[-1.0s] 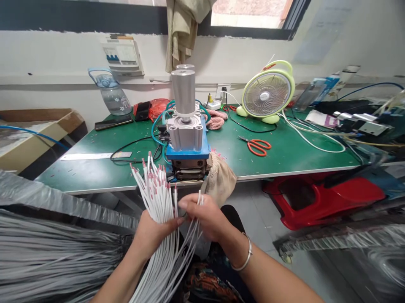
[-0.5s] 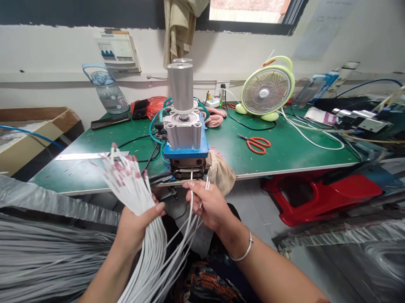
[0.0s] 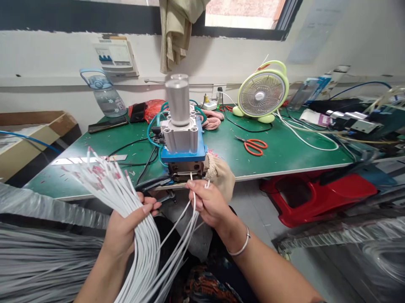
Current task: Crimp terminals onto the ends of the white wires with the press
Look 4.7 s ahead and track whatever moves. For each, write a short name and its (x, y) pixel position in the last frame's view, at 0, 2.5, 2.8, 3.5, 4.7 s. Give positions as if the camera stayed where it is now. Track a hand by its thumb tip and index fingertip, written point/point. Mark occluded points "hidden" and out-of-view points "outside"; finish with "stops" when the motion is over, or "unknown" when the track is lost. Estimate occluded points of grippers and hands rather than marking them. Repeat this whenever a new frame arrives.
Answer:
bundle of white wires: (136, 215) (129, 225) (136, 227) (140, 234) (144, 238)
red-handled scissors: (252, 146) (259, 154) (235, 192) (172, 239) (179, 243)
left hand: (152, 204)/(143, 198) (141, 219)/(141, 214) (148, 223)/(148, 218) (157, 230)/(154, 224) (160, 234)/(156, 229)
right hand: (187, 184)/(186, 191) (258, 154)/(262, 153) (228, 189)/(233, 199) (166, 239)/(178, 232) (166, 248)/(179, 243)

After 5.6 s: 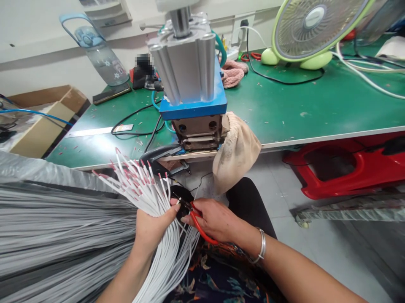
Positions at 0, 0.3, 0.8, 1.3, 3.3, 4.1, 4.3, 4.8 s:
bundle of white wires: (161, 208) (162, 209) (166, 211) (168, 210) (164, 206) (109, 224) (110, 192) (128, 186)
red-handled scissors: (196, 218) (197, 219) (200, 221) (203, 223) hidden (318, 103) stops
left hand: (178, 205)/(172, 201) (178, 204)/(174, 201) (181, 209)/(177, 206) (183, 209)/(178, 206) (182, 207)/(178, 205) (119, 196)/(104, 195) (124, 177)/(115, 177) (137, 169)/(133, 169)
right hand: (184, 219)/(198, 219) (185, 221)/(199, 225) (188, 224)/(200, 221) (191, 224)/(205, 226) unknown

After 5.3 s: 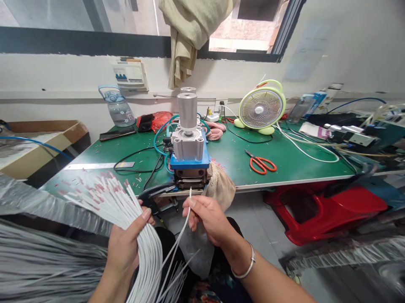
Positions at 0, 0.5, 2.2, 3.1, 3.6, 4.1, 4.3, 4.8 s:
bundle of white wires: (135, 224) (136, 216) (140, 227) (147, 239) (152, 240) (151, 243) stops
red-handled scissors: (259, 163) (259, 163) (257, 161) (196, 245) (188, 251) (186, 254) stops
left hand: (149, 211)/(142, 204) (147, 202)/(141, 196) (155, 220)/(150, 219) (166, 233)/(156, 225) (169, 238)/(162, 232) unknown
right hand: (189, 199)/(184, 208) (195, 182)/(191, 184) (255, 163)/(261, 160) (183, 246)/(196, 246) (175, 254)/(187, 246) (174, 253)/(186, 249) (175, 254)/(185, 249) (174, 255)/(187, 256)

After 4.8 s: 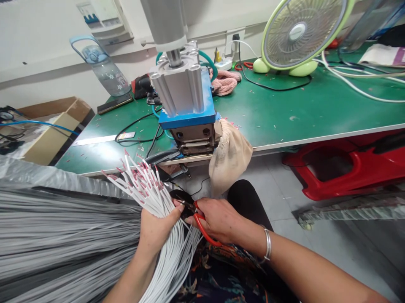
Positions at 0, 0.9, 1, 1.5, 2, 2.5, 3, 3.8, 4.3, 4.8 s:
bundle of white wires: (164, 210) (169, 208) (169, 208) (172, 209) (172, 205) (172, 206) (170, 203) (177, 223) (162, 219) (167, 213)
red-handled scissors: (199, 220) (206, 220) (206, 220) (207, 220) (206, 219) (212, 218) (260, 170) (273, 113) stops
left hand: (180, 207)/(174, 203) (185, 206)/(179, 204) (186, 207)/(179, 203) (187, 209)/(181, 206) (188, 204)/(181, 200) (188, 206)/(179, 198) (187, 202)/(182, 201) (164, 217)/(185, 207) (175, 222)/(175, 216) (184, 209)/(179, 197)
right hand: (187, 218)/(202, 217) (192, 221)/(208, 219) (192, 221)/(208, 220) (194, 223)/(206, 216) (195, 218)/(207, 218) (200, 210)/(207, 230) (238, 165)/(249, 179) (167, 267)/(160, 238) (187, 220)/(183, 208) (175, 186)/(176, 193)

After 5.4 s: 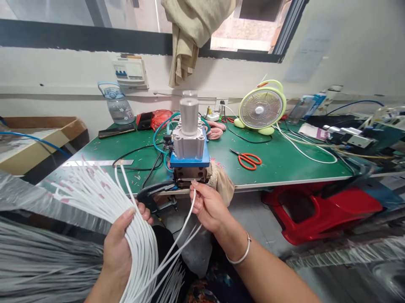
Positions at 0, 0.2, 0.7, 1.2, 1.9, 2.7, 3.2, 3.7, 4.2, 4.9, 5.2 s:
bundle of white wires: (133, 223) (141, 224) (154, 232) (133, 215) (152, 232) (154, 228) (138, 209) (145, 212) (164, 238) (143, 221) (156, 236)
left hand: (133, 209)/(135, 203) (157, 221)/(151, 212) (173, 228)/(164, 225) (141, 205)/(139, 199) (168, 224)/(162, 215) (173, 224)/(169, 223) (145, 194)/(142, 191) (158, 203)/(151, 196) (181, 235)/(172, 229) (153, 215)/(149, 207) (173, 235)/(169, 230)
right hand: (193, 179)/(191, 186) (193, 191)/(190, 200) (188, 193)/(183, 199) (192, 180)/(188, 185) (187, 193)/(182, 201) (187, 203)/(185, 213) (193, 183)/(190, 190) (194, 193)/(193, 203) (187, 201)/(184, 211) (192, 183)/(188, 187) (190, 202)/(185, 206)

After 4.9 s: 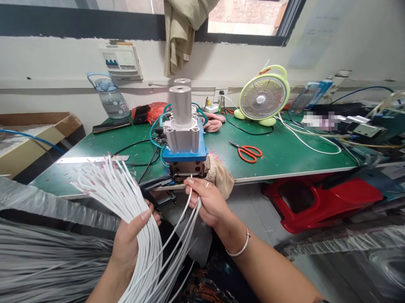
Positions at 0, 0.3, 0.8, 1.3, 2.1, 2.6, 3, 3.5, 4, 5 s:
bundle of white wires: (139, 218) (154, 233) (149, 237) (142, 233) (128, 204) (141, 210) (159, 236) (139, 226) (149, 230) (126, 200)
left hand: (150, 211)/(146, 203) (171, 231)/(167, 226) (165, 233)/(160, 230) (157, 227)/(151, 218) (134, 189)/(127, 184) (155, 202)/(147, 196) (180, 235)/(171, 234) (151, 218)/(146, 214) (170, 227)/(159, 228) (131, 182)/(127, 182)
right hand: (189, 179)/(186, 183) (187, 198)/(182, 202) (187, 186)/(185, 195) (193, 189)/(191, 197) (190, 181)/(186, 189) (192, 192)/(189, 204) (184, 205)/(178, 201) (191, 175)/(190, 188) (187, 193)/(187, 203) (187, 175)/(185, 183)

